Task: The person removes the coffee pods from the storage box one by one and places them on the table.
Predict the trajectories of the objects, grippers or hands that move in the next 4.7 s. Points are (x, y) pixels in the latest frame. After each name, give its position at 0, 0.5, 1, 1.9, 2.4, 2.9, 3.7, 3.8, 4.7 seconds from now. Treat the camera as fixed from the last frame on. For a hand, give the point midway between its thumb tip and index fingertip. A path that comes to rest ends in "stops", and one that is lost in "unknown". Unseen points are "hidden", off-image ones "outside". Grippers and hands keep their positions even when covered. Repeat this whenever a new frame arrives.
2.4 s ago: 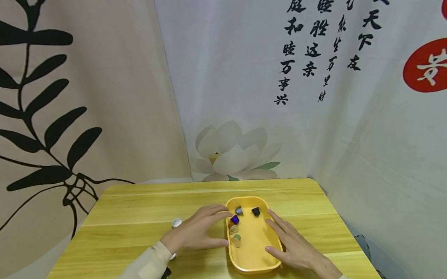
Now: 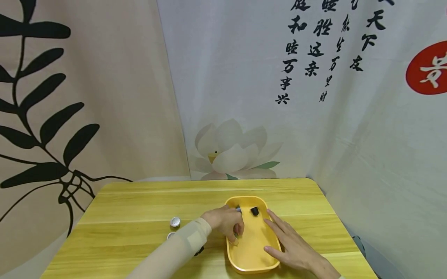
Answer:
pale gold coffee pod: (237, 239) (238, 239) (240, 231) (235, 227) (225, 226) (211, 222) (184, 216) (179, 216) (163, 214)
left hand: (234, 241) (236, 238) (240, 233) (235, 227) (224, 225) (212, 223) (186, 220) (182, 219) (163, 214)

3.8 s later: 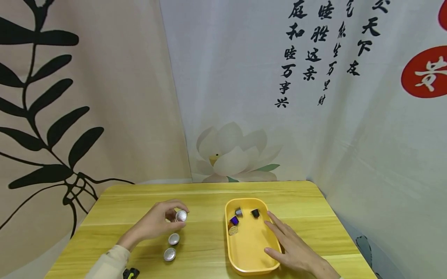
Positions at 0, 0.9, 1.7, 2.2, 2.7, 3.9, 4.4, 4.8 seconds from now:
pale gold coffee pod: (181, 216) (164, 215) (163, 220) (164, 224) (165, 224) hidden hidden hidden
left hand: (184, 220) (165, 215) (164, 221) (165, 224) (166, 226) (175, 205) (200, 203) (219, 209)

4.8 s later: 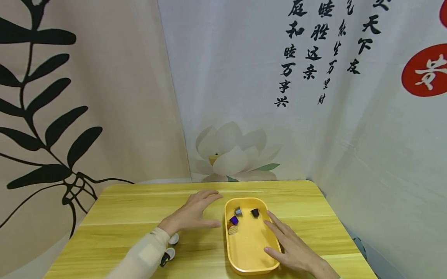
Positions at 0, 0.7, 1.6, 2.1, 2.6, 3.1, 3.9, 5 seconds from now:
copper-orange coffee pod: (233, 229) hidden hidden hidden (236, 235) (238, 232) (236, 219) (221, 218)
left hand: (218, 209) (239, 219) (233, 226) (234, 231) (234, 234) (235, 231) (236, 220) (223, 221)

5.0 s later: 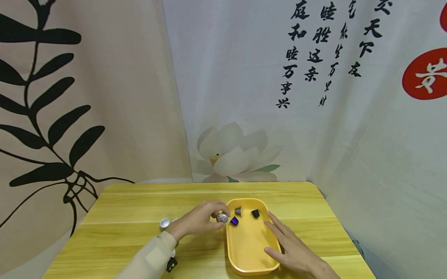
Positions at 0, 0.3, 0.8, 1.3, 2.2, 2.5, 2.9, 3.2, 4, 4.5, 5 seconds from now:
copper-orange coffee pod: (222, 219) (215, 219) (205, 222) (194, 224) (168, 231) (162, 234) (159, 235) (158, 236) (160, 237) stops
left hand: (224, 221) (217, 224) (205, 226) (195, 226) (169, 230) (164, 234) (160, 236) (159, 237) (161, 238) (162, 239) (157, 236)

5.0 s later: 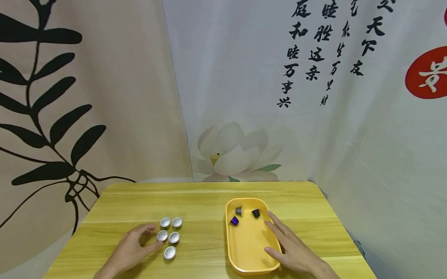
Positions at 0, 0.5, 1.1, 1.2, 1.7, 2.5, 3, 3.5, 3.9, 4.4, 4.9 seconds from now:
left hand: (157, 235) (160, 224) (189, 216) (194, 216) (215, 211) (236, 212) (238, 217) (236, 221) (235, 224) (235, 227) (235, 229)

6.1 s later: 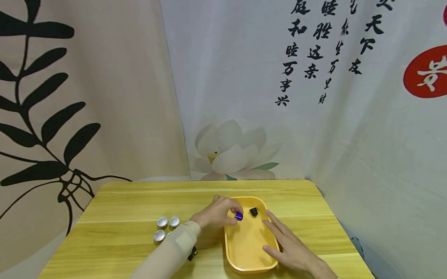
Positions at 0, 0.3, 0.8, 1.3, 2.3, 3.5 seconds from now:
purple coffee pod: (239, 216) (237, 214) (234, 214) (225, 214) (186, 215) (154, 235)
left hand: (236, 218) (234, 215) (231, 216) (222, 214) (188, 215) (158, 235)

